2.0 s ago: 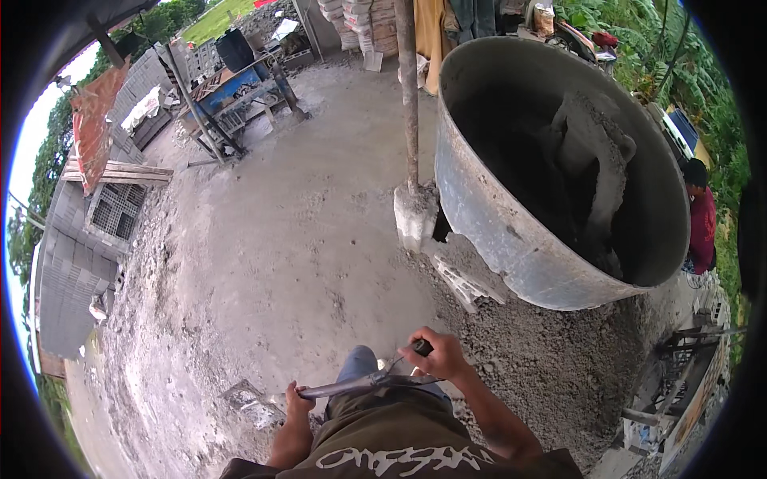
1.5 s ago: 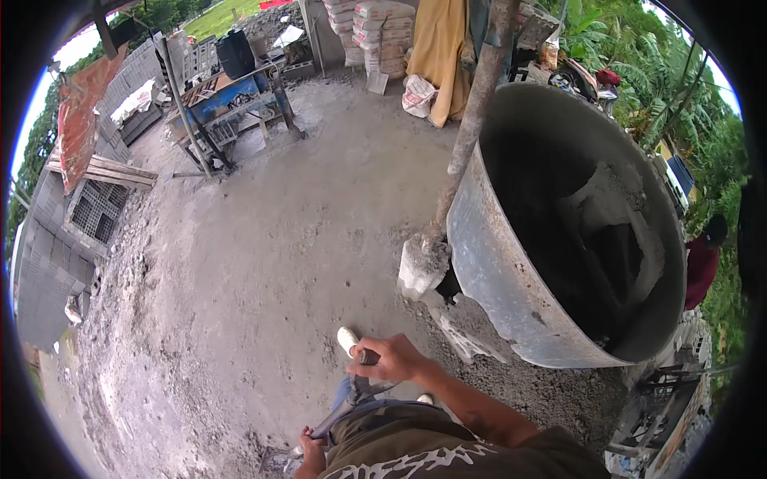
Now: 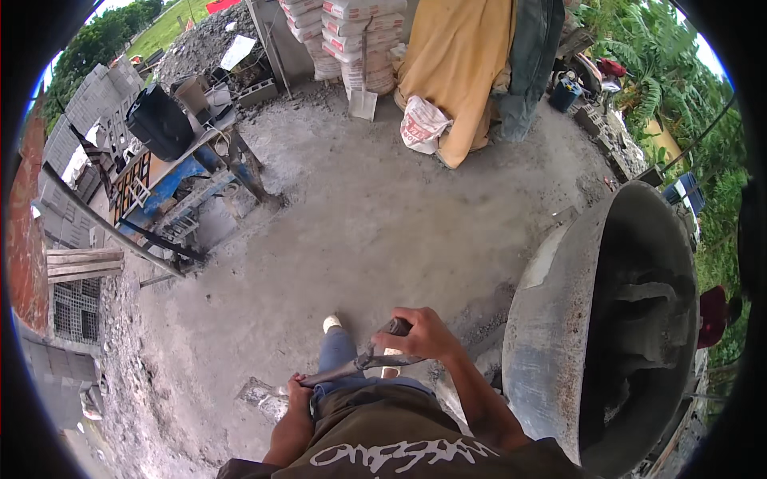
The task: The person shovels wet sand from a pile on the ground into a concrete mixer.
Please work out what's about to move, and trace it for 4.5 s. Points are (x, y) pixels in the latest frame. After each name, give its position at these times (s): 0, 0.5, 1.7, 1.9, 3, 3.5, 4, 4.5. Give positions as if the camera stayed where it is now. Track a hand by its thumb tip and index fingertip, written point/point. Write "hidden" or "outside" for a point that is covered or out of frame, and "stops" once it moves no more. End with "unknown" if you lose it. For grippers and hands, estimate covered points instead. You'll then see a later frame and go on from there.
metal shovel with D-handle: (321, 378) (301, 239) (292, 243) (285, 235) (282, 280) (313, 249) (328, 278) (337, 330)
left hand: (295, 373)/(294, 376) (300, 239)/(298, 243) (267, 168)/(270, 175) (270, 192)/(268, 199) (210, 212)/(222, 211) (217, 227)/(226, 231) (206, 243)/(211, 245) (217, 283)/(232, 296)
right hand: (379, 338)/(401, 332) (355, 238)/(367, 247) (289, 260)/(290, 266) (287, 242)/(289, 248) (302, 266)/(298, 270) (315, 277)/(312, 283) (341, 301)/(348, 312) (354, 303)/(357, 306)

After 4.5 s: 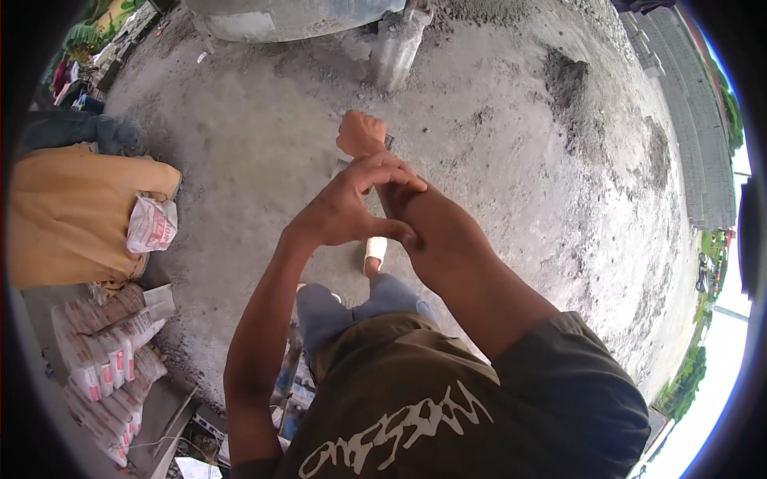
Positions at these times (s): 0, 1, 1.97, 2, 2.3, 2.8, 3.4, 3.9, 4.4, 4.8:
metal shovel with D-handle: (386, 141) (362, 167) (346, 175) (348, 173) (363, 166) (344, 174) (420, 175) (499, 177) (655, 151) (679, 109)
left hand: (418, 225)/(419, 192) (441, 221)/(433, 166) (491, 234)/(495, 166) (488, 233)/(488, 164) (443, 247)/(423, 180) (469, 240)/(454, 158) (268, 286)/(265, 296) (442, 134)/(432, 135) (425, 111)/(415, 112) (432, 57)/(425, 62)
right hand: (349, 135)/(351, 134) (363, 129)/(366, 125) (342, 142)/(346, 133) (347, 138)/(352, 130) (385, 119)/(392, 114) (350, 139)/(357, 129) (429, 191)/(434, 197) (505, 161)/(499, 173) (659, 148)/(655, 155) (642, 114)/(648, 123)

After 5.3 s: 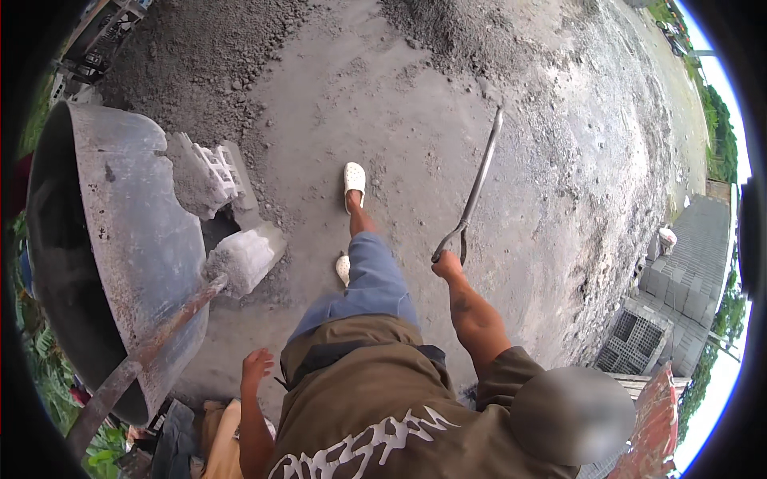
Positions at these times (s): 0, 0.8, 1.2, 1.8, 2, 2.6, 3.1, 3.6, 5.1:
metal shovel with D-handle: (483, 170) (426, 70) (372, 51) (178, 1) (192, 7) outside (210, 74) (234, 46) (203, 81)
left hand: (264, 350)/(267, 350) (230, 258)/(235, 261) (239, 215)/(249, 222) (206, 62)/(218, 68) (196, 33)/(210, 36) outside (204, 96)/(201, 98) (221, 57)/(221, 57) (194, 94)/(192, 95)
right hand: (435, 264)/(439, 256) (475, 48)/(477, 59) (384, 14)/(390, 24) outside outside outside (255, 16)/(260, 20) (322, 9)/(323, 15) (267, 34)/(269, 41)

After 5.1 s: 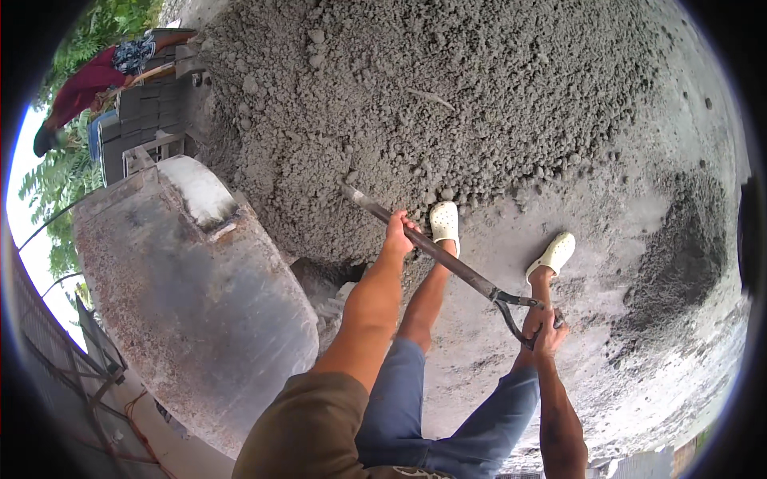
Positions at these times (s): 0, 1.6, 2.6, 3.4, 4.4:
metal shovel with D-handle: (425, 244) (421, 251) (491, 242) (550, 287) (435, 245)
left hand: (403, 209)/(400, 219) (414, 215)/(404, 226) (493, 209)/(488, 220) (577, 277)/(571, 285) (419, 216)/(417, 220)
right hand: (550, 307)/(541, 317) (602, 328)/(593, 343) (598, 337)/(586, 350) unknown

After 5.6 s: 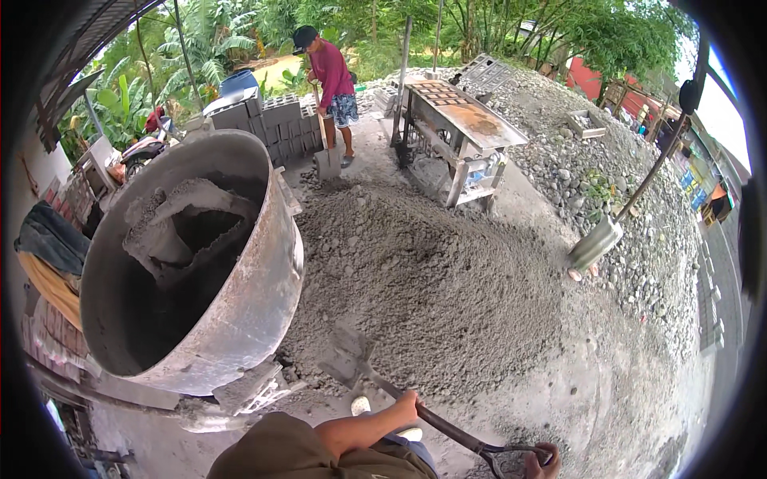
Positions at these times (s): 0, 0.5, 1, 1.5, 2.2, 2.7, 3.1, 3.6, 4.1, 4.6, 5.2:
metal shovel with D-handle: (419, 411) (398, 378) (394, 385) (435, 379) (415, 376) (333, 462) (336, 451) (347, 465) (325, 376) (344, 380) (346, 427)
left hand: (415, 393)/(415, 394) (368, 389)/(367, 390) (288, 392)/(287, 394) (395, 419)/(406, 392) (440, 411)/(419, 404) outside outside outside (326, 447)/(340, 445) (330, 457)/(344, 459) outside
right hand: (530, 451)/(533, 449) (390, 426)/(387, 418) (358, 418)/(360, 408) (398, 399)/(403, 392) (504, 396)/(507, 403) (419, 388)/(394, 401) (357, 401)/(361, 411) (348, 476)/(353, 477) (318, 369)/(321, 368) (341, 356)/(346, 358) (342, 414)/(349, 416)

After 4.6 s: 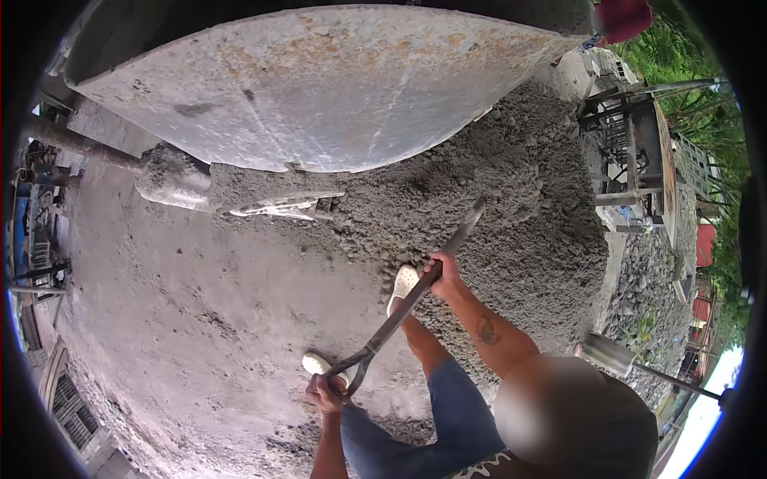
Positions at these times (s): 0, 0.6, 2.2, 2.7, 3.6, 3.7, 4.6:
metal shovel with D-handle: (419, 290) (358, 336) (396, 380) (311, 366) (451, 355) (486, 369) (379, 249)
left hand: (320, 377)/(332, 387) (285, 435)/(300, 441) (321, 442)/(332, 448) (256, 467)/(273, 475) (380, 431)/(372, 428) (392, 442)/(385, 437) (352, 347)/(374, 350)
right hand: (433, 251)/(437, 258) (364, 312)/(370, 321) (421, 320)/(426, 328) (297, 369)/(299, 372) (492, 288)/(494, 301) (534, 296)/(534, 311) (366, 216)/(370, 217)

